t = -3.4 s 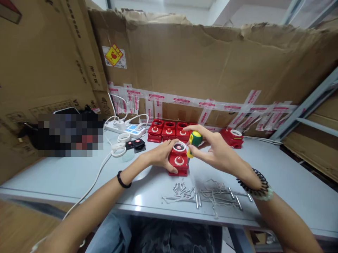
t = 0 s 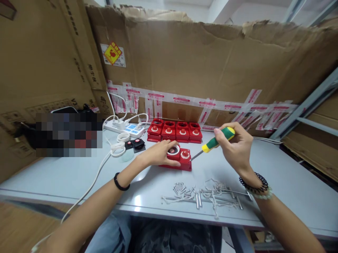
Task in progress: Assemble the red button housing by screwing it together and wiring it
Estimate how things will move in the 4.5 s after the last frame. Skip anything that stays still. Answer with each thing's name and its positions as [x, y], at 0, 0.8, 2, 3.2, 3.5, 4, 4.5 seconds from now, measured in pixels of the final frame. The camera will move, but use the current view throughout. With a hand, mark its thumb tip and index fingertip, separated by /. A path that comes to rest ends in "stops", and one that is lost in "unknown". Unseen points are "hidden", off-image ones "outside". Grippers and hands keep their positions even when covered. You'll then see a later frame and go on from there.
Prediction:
green and yellow screwdriver: [213, 143] [210, 144] [195, 142] stops
right hand: [215, 130]/[220, 132] [210, 132]/[214, 133] [191, 135]/[188, 126] [192, 137]/[192, 125] [193, 143]/[188, 127] [192, 138]/[194, 129] [192, 143]/[190, 125]

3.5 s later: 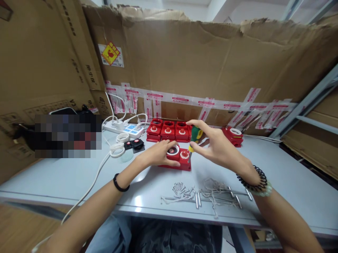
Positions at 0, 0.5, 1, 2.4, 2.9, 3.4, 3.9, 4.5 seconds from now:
red button housing with white ring: [178, 157] [178, 157] [178, 157] [178, 157] [178, 157] [179, 155] [185, 157] [180, 141]
green and yellow screwdriver: [194, 141] [194, 142] [195, 141] [197, 143] [196, 143] [199, 140] [207, 135] [219, 126]
left hand: [180, 165]/[178, 147] [179, 165]/[178, 147] [180, 165]/[178, 147] [179, 165]/[178, 147] [180, 165]/[178, 147] [177, 168]/[180, 144] [183, 168]/[184, 146] [176, 153]/[177, 129]
right hand: [191, 142]/[187, 126] [190, 138]/[192, 128] [190, 143]/[188, 125] [189, 139]/[195, 137] [192, 143]/[192, 135] [194, 133]/[200, 134] [203, 124]/[211, 125] [204, 126]/[204, 122]

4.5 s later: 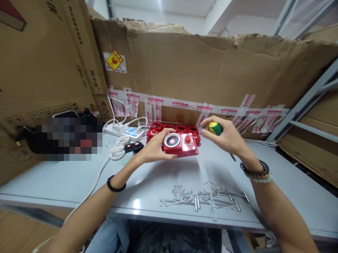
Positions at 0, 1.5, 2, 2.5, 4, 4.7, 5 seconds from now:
red button housing with white ring: [180, 144] [169, 161] stops
green and yellow screwdriver: [217, 130] [234, 159] [234, 134] [210, 165] [213, 149] stops
small metal hammer with white cord: [236, 195] [218, 165] [220, 133] [200, 167] [206, 172] stops
left hand: [175, 156]/[177, 133] [192, 164]/[195, 144] [195, 158]/[193, 169] [179, 152]/[179, 160] [182, 157]/[184, 154] [185, 155]/[185, 154] [184, 155]/[182, 155]
right hand: [202, 130]/[202, 126] [226, 160]/[230, 165] [227, 134]/[229, 137] [212, 168]/[210, 170] [228, 131]/[224, 139] [230, 132]/[224, 140] [231, 134]/[225, 141]

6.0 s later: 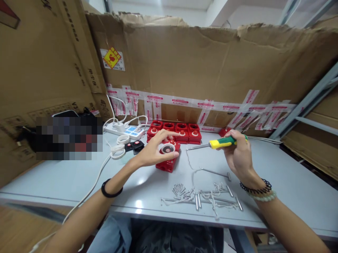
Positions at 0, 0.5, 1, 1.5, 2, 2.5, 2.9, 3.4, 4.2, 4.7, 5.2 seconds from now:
red button housing with white ring: [167, 156] [165, 157] [165, 158] [171, 149] [171, 148] [171, 149] [170, 147] [168, 147] stops
green and yellow screwdriver: [215, 144] [217, 142] [216, 144] [216, 146] [215, 147] [215, 148] [216, 150] [212, 147] [209, 148] [207, 148] [207, 149]
left hand: [178, 154]/[179, 137] [173, 159]/[171, 146] [164, 167]/[174, 146] [176, 156]/[170, 140] [177, 156]/[171, 139] [178, 156]/[171, 140] [177, 153]/[170, 138] stops
right hand: [230, 131]/[229, 137] [228, 129]/[228, 134] [227, 130]/[227, 135] [227, 132]/[226, 139] [226, 133]/[226, 139] [226, 134]/[224, 139] [224, 142]/[224, 146] [221, 138]/[224, 143] [216, 139]/[220, 148] [215, 137]/[221, 152] [213, 139]/[219, 152]

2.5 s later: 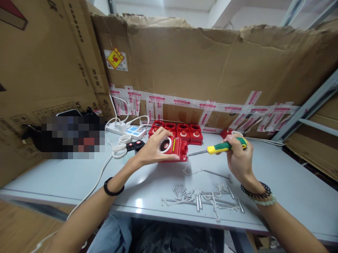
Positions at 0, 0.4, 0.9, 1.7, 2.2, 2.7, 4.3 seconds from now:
green and yellow screwdriver: [217, 149] [218, 151] [214, 148] [211, 149] [208, 149] [208, 150] [211, 149]
right hand: [228, 135]/[226, 140] [226, 143]/[226, 147] [223, 139]/[226, 145] [218, 140]/[222, 150] [217, 138]/[223, 153] [215, 141]/[221, 153] [217, 138]/[218, 146]

